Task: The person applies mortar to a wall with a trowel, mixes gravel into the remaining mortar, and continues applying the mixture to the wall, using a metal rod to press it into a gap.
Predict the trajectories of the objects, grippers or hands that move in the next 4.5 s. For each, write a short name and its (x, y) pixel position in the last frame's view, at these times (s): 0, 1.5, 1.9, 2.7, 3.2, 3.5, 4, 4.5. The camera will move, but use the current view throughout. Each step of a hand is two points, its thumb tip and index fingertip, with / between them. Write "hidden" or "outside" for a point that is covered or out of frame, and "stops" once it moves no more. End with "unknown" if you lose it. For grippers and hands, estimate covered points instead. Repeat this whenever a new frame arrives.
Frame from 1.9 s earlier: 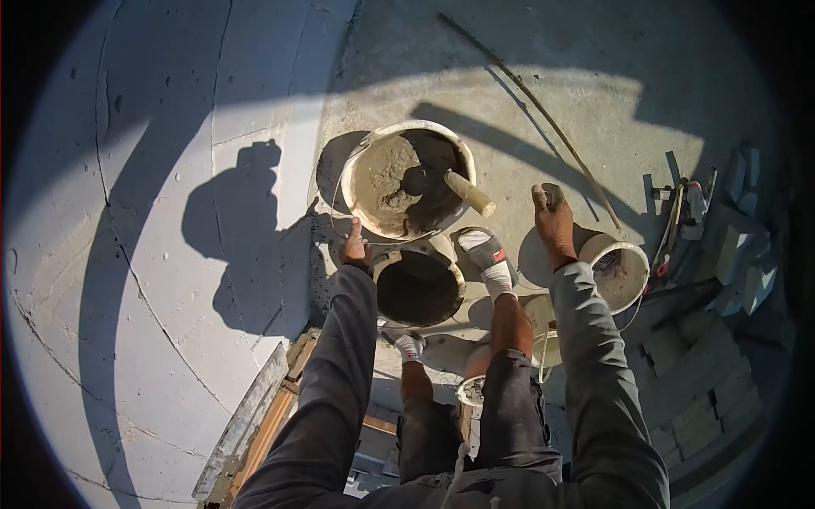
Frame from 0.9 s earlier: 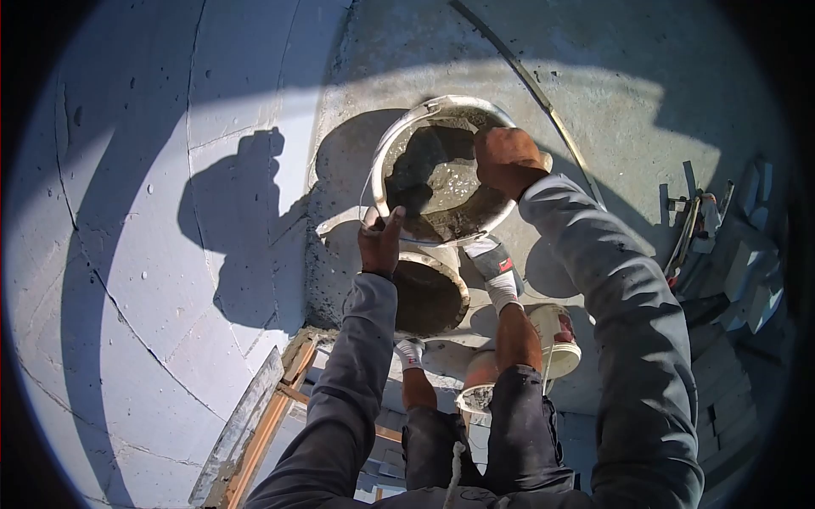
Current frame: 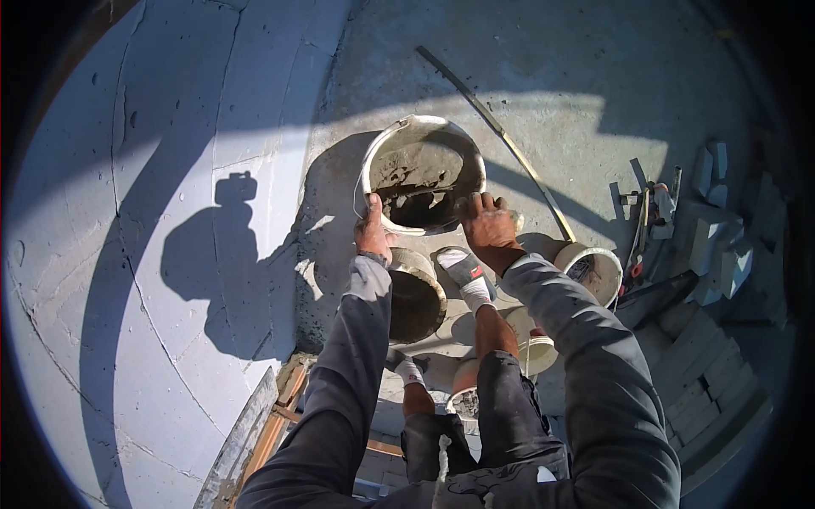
white mortar bucket: (423, 176) outside outside outside outside outside outside outside
wooden-handled trowel: (474, 204) (313, 503) (300, 501) (301, 478) (322, 473) stops
left hand: (372, 197)/(376, 203) outside outside (332, 483)/(330, 477) (334, 487)/(340, 480) (335, 490)/(343, 485) (347, 485)/(356, 476) (354, 476)/(355, 474)
right hand: (468, 222)/(468, 206) outside/(321, 505) (302, 507)/(298, 497) (299, 483)/(296, 478) (323, 478)/(317, 471) (324, 485)/(318, 476) (322, 485)/(310, 474) (318, 486)/(309, 476)

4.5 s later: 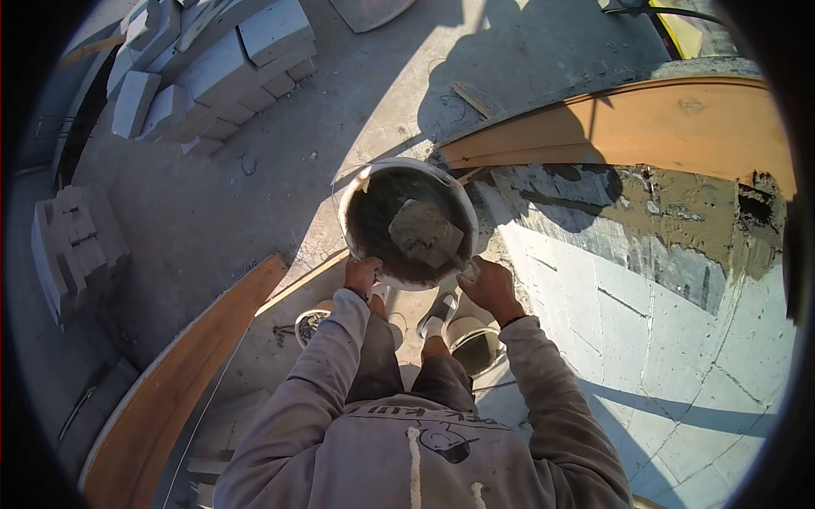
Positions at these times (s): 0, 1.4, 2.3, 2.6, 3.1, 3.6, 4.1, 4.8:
white mortar bucket: (407, 223) (563, 323) (536, 325) (491, 326) (474, 321) (522, 384) stops
wooden-handled trowel: (444, 247) (759, 344) (713, 357) (661, 411) (650, 383) (567, 377) (526, 386) (556, 399)
left hand: (380, 259)/(379, 258) (517, 365)/(514, 354) (489, 354)/(489, 355) (449, 363)/(447, 364) (434, 364)/(434, 359) (487, 411)/(483, 402) (491, 419)/(480, 403) (479, 412)/(476, 403)
right hand: (460, 280)/(473, 262) (755, 361)/(743, 353) (700, 392)/(718, 366) (673, 428)/(687, 401) (655, 413)/(663, 390) (581, 385)/(583, 382) (533, 394)/(535, 383) (572, 415)/(584, 394)

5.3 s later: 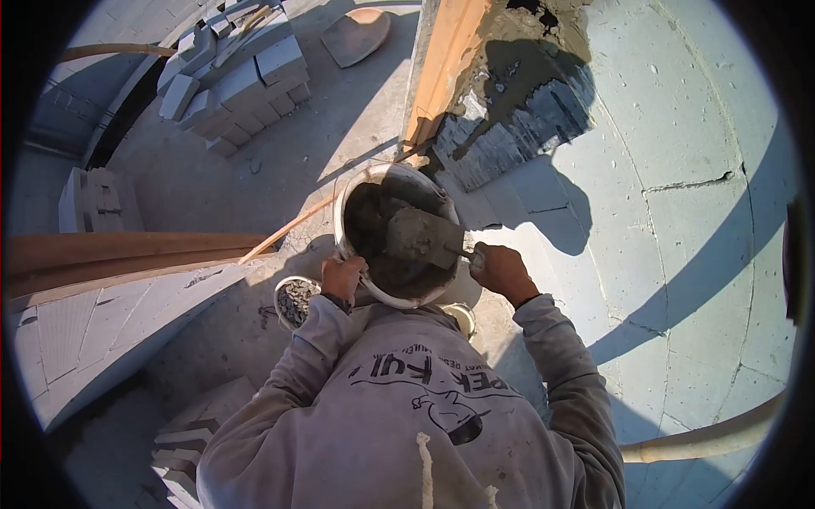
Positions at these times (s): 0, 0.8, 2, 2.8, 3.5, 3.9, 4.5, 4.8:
white mortar bucket: (399, 235) (381, 235) (370, 208) (343, 211) (335, 214) (339, 214) (326, 224) (322, 239)
wooden-handled trowel: (444, 247) (506, 149) (561, 63) (488, 120) (542, 35) (541, 9) (485, 98) (537, 61)
left hand: (361, 271)/(362, 264) (351, 266)/(349, 266) (339, 233)/(337, 237) (316, 237)/(314, 241) (313, 242)/(312, 245) (316, 242)/(316, 248) (307, 253)/(307, 256) (306, 272)/(307, 275)
right hand: (473, 270)/(478, 256) (562, 167)/(566, 153) (591, 80)/(602, 103) (543, 130)/(564, 127) (576, 56)/(598, 71) (590, 34)/(615, 51) (535, 125)/(554, 119) (565, 91)/(574, 107)

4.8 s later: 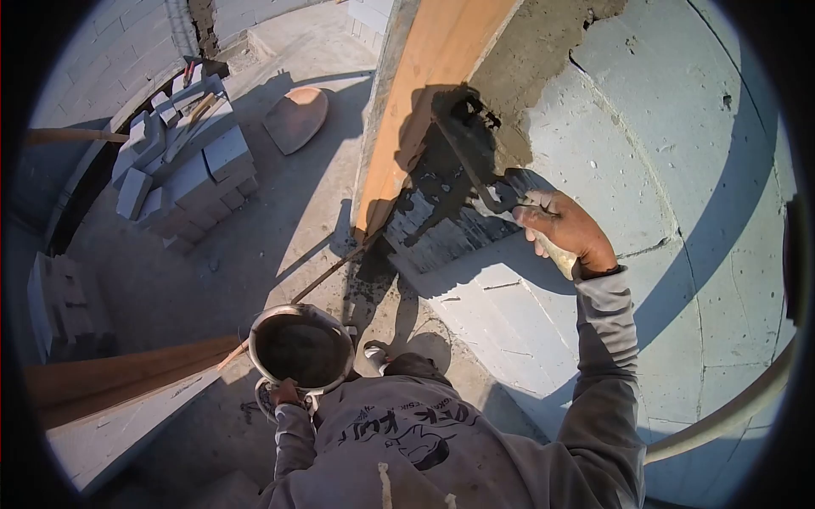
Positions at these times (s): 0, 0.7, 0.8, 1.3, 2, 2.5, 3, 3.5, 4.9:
white mortar bucket: (301, 349) (339, 364) (340, 361) (332, 369) (303, 400) stops
wooden-handled trowel: (486, 188) (357, 323) (343, 322) (333, 351) (247, 388) (251, 389) (283, 385) (278, 393) (276, 391)
white bucket of gravel: (267, 398) (267, 398) (267, 398) (267, 398) (267, 398) (269, 414) (270, 409) (273, 405) (288, 399)
left hand: (291, 380)/(292, 382) (342, 386)/(343, 390) (345, 382)/(344, 384) (329, 389)/(318, 395) (289, 425)/(273, 430) (279, 421)/(279, 421) (276, 417)/(275, 416) (279, 419)/(279, 420) (285, 411)/(286, 417)
right hand: (514, 219)/(521, 225) (384, 329)/(377, 311) (368, 329)/(363, 314) (351, 359)/(348, 343) (251, 384)/(251, 381) (254, 385)/(255, 382) (289, 383)/(287, 378) (285, 388)/(284, 384) (287, 388)/(283, 383)

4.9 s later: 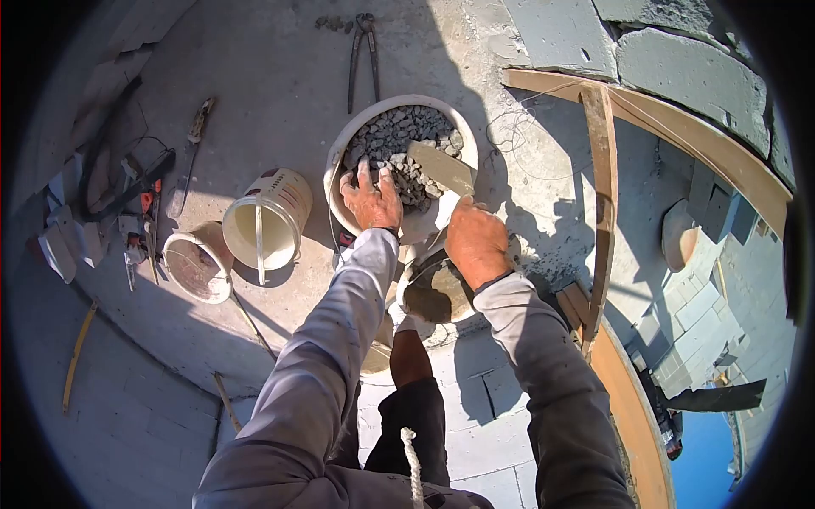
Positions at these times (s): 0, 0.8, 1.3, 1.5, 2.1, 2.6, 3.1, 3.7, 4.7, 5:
wooden-handled trowel: (450, 176) (422, 215) (468, 288) (496, 326) (502, 292) (445, 126) (436, 133) (399, 175) (426, 204) (436, 207)
left hand: (385, 175)/(361, 164) (391, 177)/(372, 170) (450, 239)/(433, 226) (479, 290)/(465, 278) (379, 205)/(366, 195) (369, 157)/(349, 160) (367, 185)/(356, 170) (342, 170)/(350, 166) (383, 168)/(369, 159) (406, 184)/(390, 171)
right hand: (465, 226)/(473, 211) (432, 255)/(435, 240) (461, 330)/(470, 310) (486, 366)/(499, 349) (529, 334)/(527, 318) (453, 178)/(456, 170) (482, 179)/(479, 165) (440, 215)/(442, 203) (438, 243)/(448, 239) (443, 250)/(450, 247)

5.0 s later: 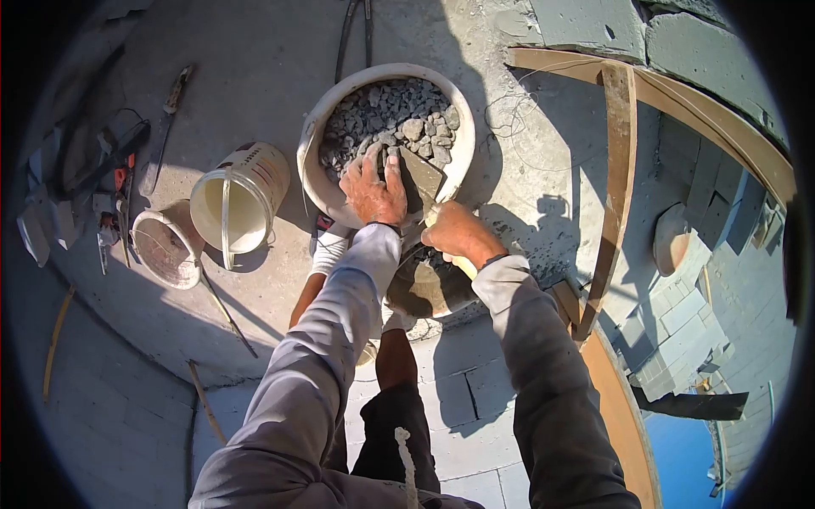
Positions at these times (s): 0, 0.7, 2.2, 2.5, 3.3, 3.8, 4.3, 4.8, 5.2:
white mortar bucket: (430, 280) (430, 280) (470, 286) (469, 285) (471, 284) (461, 275) (472, 280) (471, 280) (465, 277)
wooden-handled trowel: (427, 188) (485, 305) (496, 272) (477, 264) (478, 261) (432, 311) (472, 289) (479, 259) (438, 310)
left hand: (394, 160)/(376, 145) (470, 275)/(462, 255) (460, 272)/(447, 247) (456, 268)/(445, 249) (459, 270)/(448, 253) (443, 258)/(428, 255) (457, 268)/(445, 254) (455, 270)/(443, 256) (443, 263)/(433, 252)
right hand: (432, 237)/(440, 234) (466, 356)/(473, 331) (498, 307)/(503, 300) (466, 287)/(470, 283) (470, 289)/(471, 284) (423, 308)/(419, 310) (455, 312)/(455, 310) (477, 289)/(478, 282) (432, 315)/(426, 312)

